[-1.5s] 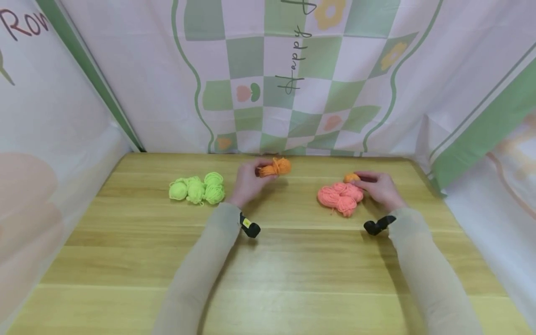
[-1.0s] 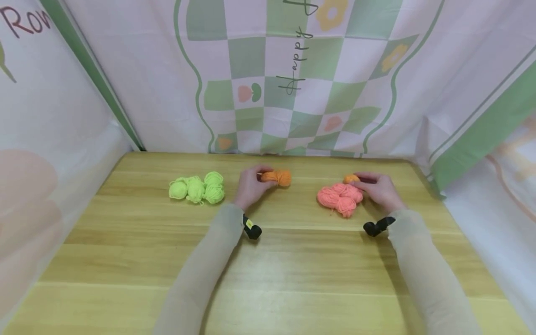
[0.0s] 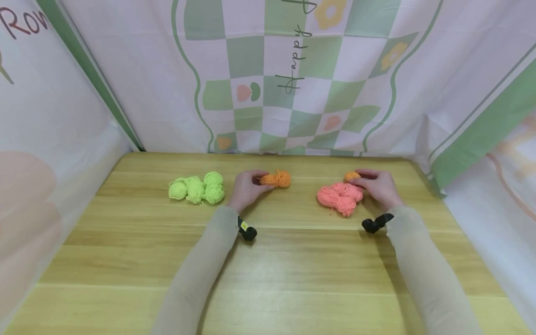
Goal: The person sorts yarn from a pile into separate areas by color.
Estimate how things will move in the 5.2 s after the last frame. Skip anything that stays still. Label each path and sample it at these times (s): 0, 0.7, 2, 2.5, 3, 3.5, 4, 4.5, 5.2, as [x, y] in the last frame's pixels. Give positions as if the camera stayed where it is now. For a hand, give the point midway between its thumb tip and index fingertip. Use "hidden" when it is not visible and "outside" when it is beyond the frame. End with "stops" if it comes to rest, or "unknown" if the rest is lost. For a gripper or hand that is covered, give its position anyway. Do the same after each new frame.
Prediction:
small orange yarn ball: [352, 177] [360, 161] [313, 169] [293, 190] [286, 196] [282, 192] stops
right hand: [364, 174] [373, 159] [323, 167] [305, 188] [296, 194] [293, 189] [293, 189] [304, 177] [334, 159]

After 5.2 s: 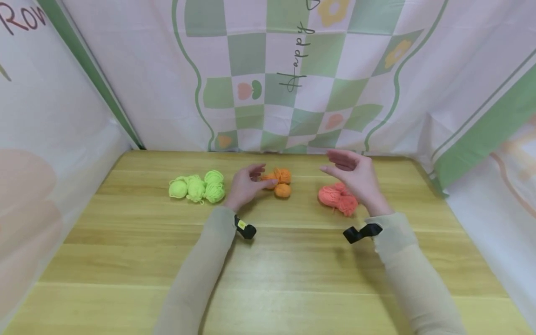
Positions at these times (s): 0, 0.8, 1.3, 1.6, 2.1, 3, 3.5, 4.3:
pink yarn skein with tied waist: [338, 200] [338, 200] [338, 200] [338, 200] [338, 200] [340, 201] [338, 203] [327, 196]
left hand: [282, 173] [320, 187] [332, 200] [333, 200] [338, 193] [344, 195] [344, 197] [330, 190]
right hand: [336, 158] [355, 163] [362, 169] [363, 175] [364, 182] [363, 186] stops

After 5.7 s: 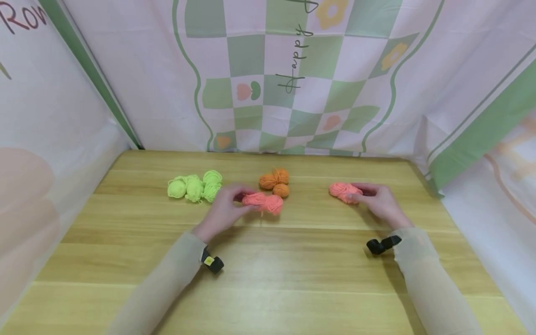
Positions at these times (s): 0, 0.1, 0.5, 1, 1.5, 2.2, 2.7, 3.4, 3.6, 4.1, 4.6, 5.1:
pink yarn skein with tied waist: [263, 203] [261, 206] [260, 217] stops
oval pink yarn skein: [345, 192] [345, 191] [345, 192] [345, 192] [346, 192] [346, 191] [346, 186] [338, 181] [337, 182] [327, 184] [322, 186] [317, 189]
left hand: [269, 201] [267, 204] [266, 214] [267, 219] stops
right hand: [361, 189] [361, 189] [361, 189] [361, 189] [361, 190] [361, 190] [361, 185] [353, 181] [351, 181] [342, 184] [336, 186] [332, 189]

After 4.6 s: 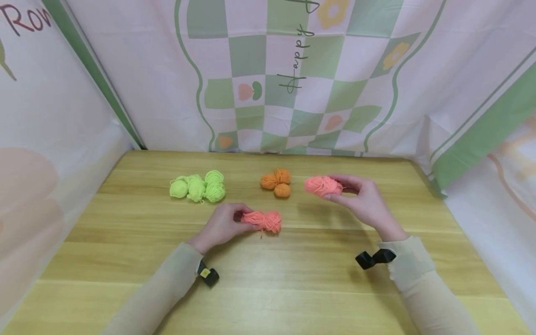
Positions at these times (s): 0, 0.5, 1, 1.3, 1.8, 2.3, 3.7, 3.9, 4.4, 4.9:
oval pink yarn skein: [323, 186] [318, 189] [311, 193] [307, 196] [302, 200] [298, 205] [283, 221] [280, 223] [274, 234] [268, 246]
right hand: [338, 186] [334, 189] [327, 194] [323, 196] [318, 200] [313, 205] [298, 220] [294, 223] [289, 232] [281, 244]

